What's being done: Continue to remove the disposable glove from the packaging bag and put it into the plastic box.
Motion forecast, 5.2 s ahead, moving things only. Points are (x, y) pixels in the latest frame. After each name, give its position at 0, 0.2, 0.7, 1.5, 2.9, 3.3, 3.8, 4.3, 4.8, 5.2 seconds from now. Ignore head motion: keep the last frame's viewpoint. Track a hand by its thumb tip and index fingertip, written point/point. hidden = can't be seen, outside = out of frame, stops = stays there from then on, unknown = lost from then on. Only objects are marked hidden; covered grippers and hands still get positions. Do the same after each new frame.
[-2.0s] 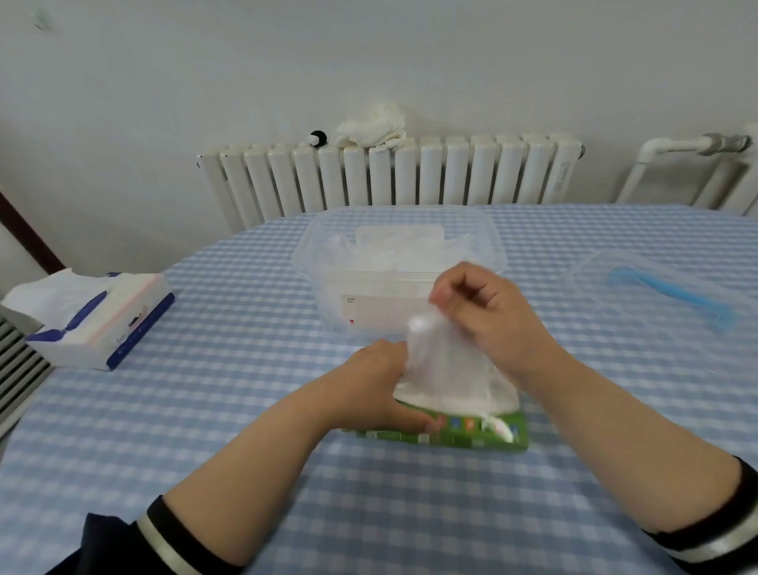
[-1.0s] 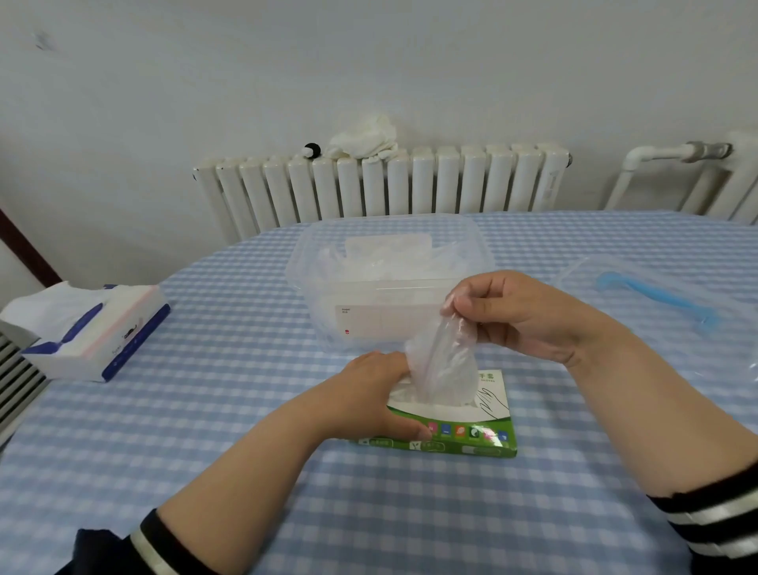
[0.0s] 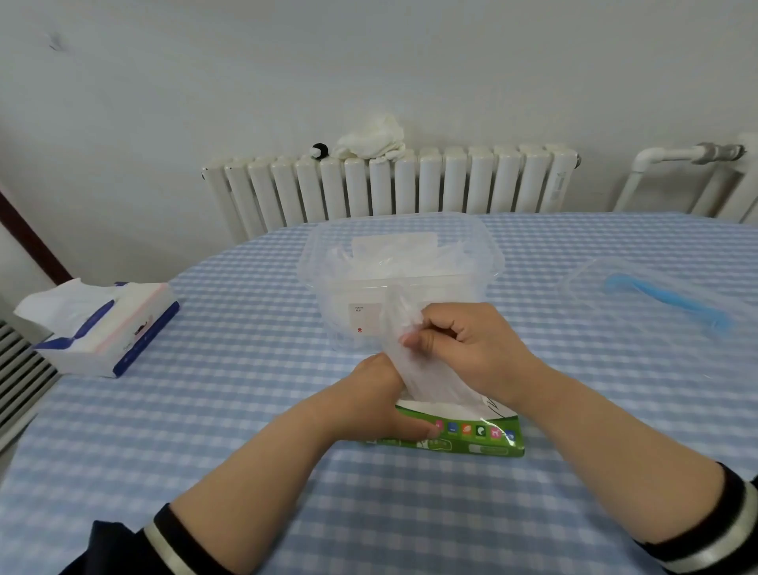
clear disposable glove: (420, 353) (417, 348) (436, 342) (436, 355) (485, 260) (416, 233) (408, 263) (420, 268) hidden hidden
clear disposable glove: hidden hidden hidden hidden (466, 352) (466, 352) (466, 352) (465, 351) (451, 351) (463, 329)
left hand: (439, 425)/(442, 373) (438, 427)/(441, 372) (443, 426)/(445, 371) (440, 426)/(439, 382) (428, 195)/(446, 170) (330, 207)/(352, 200) (346, 274)/(345, 280) (417, 257)/(401, 293) (437, 281)/(425, 268) (448, 442)/(433, 375)
right hand: (401, 334)/(433, 353) (407, 310)/(406, 315) (431, 291)/(408, 261) (448, 287)/(434, 291) (529, 222)/(549, 185) (549, 211)/(573, 176) (484, 257)/(485, 240) (457, 288)/(485, 321) (434, 314)/(439, 335) (455, 263)/(448, 290)

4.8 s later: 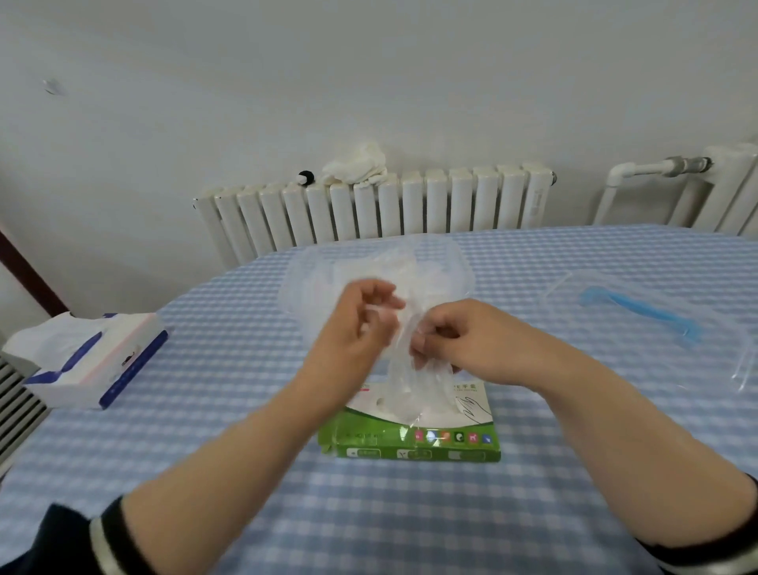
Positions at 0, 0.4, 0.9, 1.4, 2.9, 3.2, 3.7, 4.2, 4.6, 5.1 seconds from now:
clear disposable glove: (417, 373) (422, 353) (476, 334) (427, 281) hidden hidden hidden hidden hidden hidden
clear disposable glove: hidden hidden hidden hidden (404, 399) (405, 405) (403, 372) (436, 322) (439, 324) (396, 221)
left hand: (402, 307)/(394, 293) (427, 463)/(413, 396) (371, 263)/(405, 293) (378, 220)/(381, 205) (436, 425)/(424, 354) (426, 438)/(410, 363) (426, 441)/(413, 392) (353, 301)/(389, 322) (392, 257)/(409, 257) (350, 181)/(368, 149)
right hand: (405, 336)/(412, 356) (422, 287)/(414, 314) (441, 263)/(438, 276) (483, 256)/(504, 251) (406, 425)/(396, 400) (398, 400)/(407, 397) (407, 317)/(408, 322) (443, 269)/(452, 271) (439, 275)/(456, 263) (442, 282)/(434, 235)

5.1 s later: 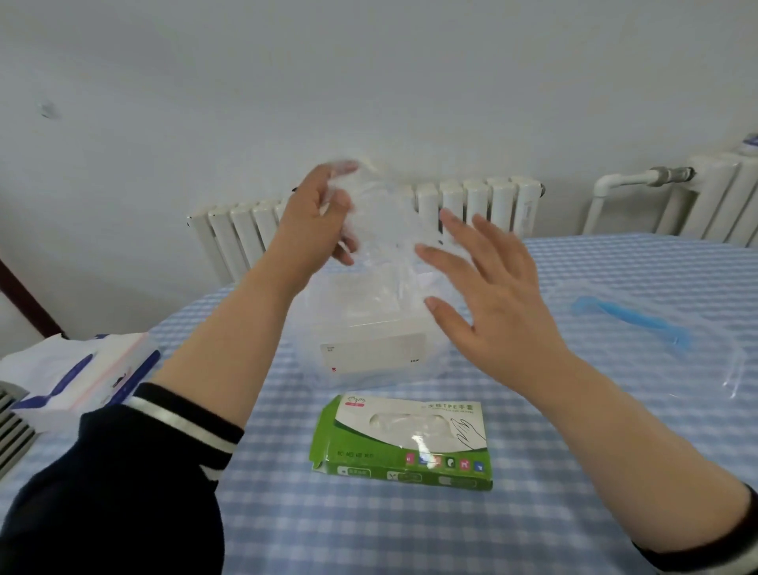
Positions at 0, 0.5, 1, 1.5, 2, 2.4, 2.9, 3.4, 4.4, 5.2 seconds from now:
clear disposable glove: (385, 237) (376, 289) (386, 305) hidden hidden hidden hidden hidden hidden hidden
clear disposable glove: hidden hidden hidden hidden (394, 417) (396, 418) (395, 424) (393, 412) (419, 350) (378, 270)
left hand: (338, 199)/(355, 168) (313, 286)/(329, 259) (366, 319)/(384, 298) (362, 286)/(406, 264) (416, 464)/(406, 373) (415, 454)/(406, 400) (418, 458)/(413, 406) (411, 453)/(403, 408) (386, 297)/(394, 295) (323, 257)/(316, 207)
right hand: (430, 297)/(421, 250) (415, 330)/(400, 305) (410, 327)/(399, 303) (397, 431)/(383, 411) (391, 423)/(393, 423) (383, 408)/(391, 411) (386, 425)/(394, 417) (377, 389)/(384, 394) (402, 309)/(416, 294) (473, 270)/(482, 251)

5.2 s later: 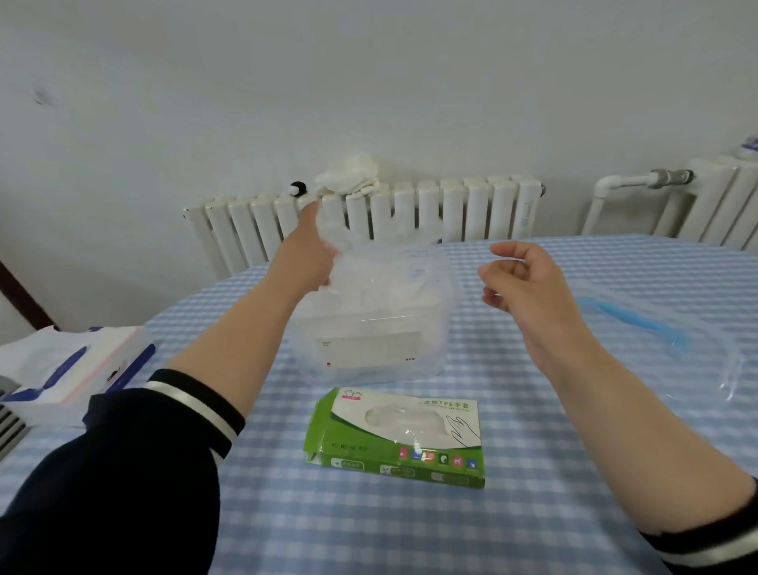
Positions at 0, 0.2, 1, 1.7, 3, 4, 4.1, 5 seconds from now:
clear disposable glove: (379, 267) (379, 291) hidden hidden hidden hidden hidden hidden
clear disposable glove: hidden hidden hidden (391, 412) (409, 324) (377, 280) (378, 284) (393, 302)
left hand: (324, 252)/(318, 201) (314, 274)/(326, 220) (395, 367)/(395, 332) (410, 449)/(396, 404) (319, 288)/(378, 326) (312, 282)/(328, 224) (311, 287)/(330, 229) (375, 329)/(392, 302)
right hand: (478, 268)/(487, 250) (455, 274)/(462, 258) (390, 425)/(380, 408) (379, 394)/(380, 401) (425, 282)/(420, 278) (398, 346)/(399, 290) (399, 343)/(400, 290) (397, 405)/(396, 377)

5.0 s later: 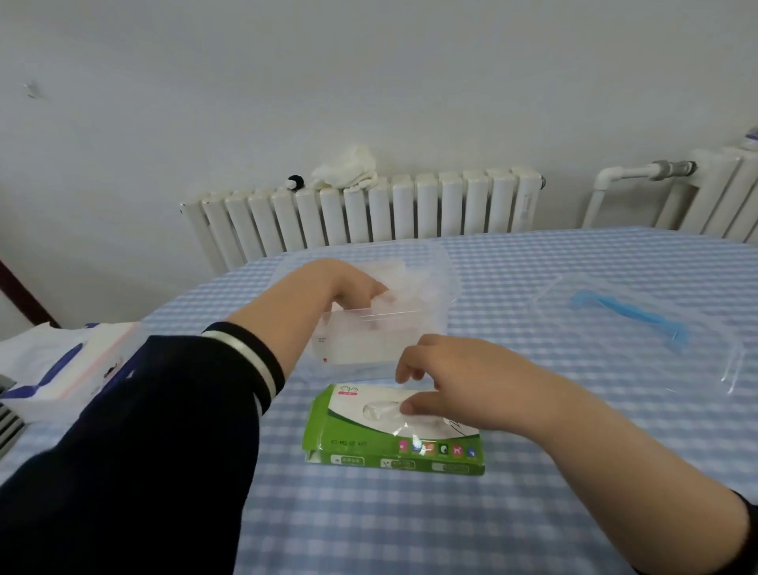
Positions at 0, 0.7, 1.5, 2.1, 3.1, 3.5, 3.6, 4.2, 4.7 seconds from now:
clear disposable glove: hidden (382, 408) (393, 410) (397, 376) (409, 332) (398, 301) (405, 272) (381, 277) (389, 274)
left hand: (372, 325)/(390, 296) (406, 440)/(395, 364) (406, 439)/(400, 396) (408, 443)/(394, 400) (403, 298)/(413, 275) (385, 234)/(392, 194) (368, 218)/(370, 184) (327, 263)/(323, 231) (358, 258)/(354, 281)
right hand: (393, 401)/(393, 372) (382, 408)/(381, 405) (380, 396)/(391, 401) (407, 311)/(407, 319) (444, 285)/(421, 245) (445, 282)/(448, 262) (480, 262)/(489, 242) (470, 257)/(480, 234) (395, 352)/(394, 342)

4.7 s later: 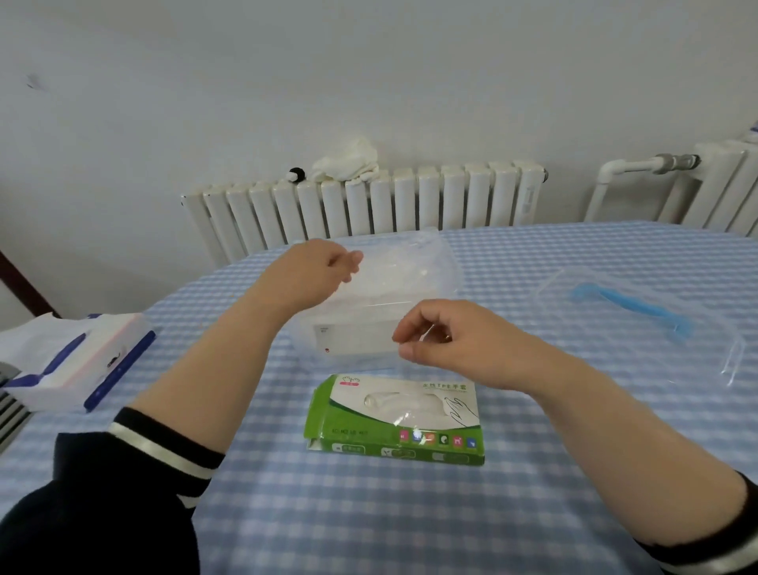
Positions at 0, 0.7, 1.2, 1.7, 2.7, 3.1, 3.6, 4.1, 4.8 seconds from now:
clear disposable glove: hidden (386, 406) (392, 399) (387, 403) (401, 394) (386, 397) (388, 395) (395, 385) (377, 397)
left hand: (359, 250)/(355, 274) (410, 441)/(405, 382) (411, 440)/(399, 381) (411, 438)/(404, 386) (410, 440)/(401, 378) (411, 443)/(386, 359) (408, 438)/(389, 379) (407, 442)/(389, 371) (410, 443)/(393, 392)
right hand: (397, 342)/(396, 333) (380, 403)/(389, 398) (379, 366)/(389, 372) (373, 381)/(380, 389) (377, 355)/(379, 365) (380, 397)/(389, 396) (368, 373)/(371, 379) (382, 384)/(394, 358) (371, 393)/(387, 398)

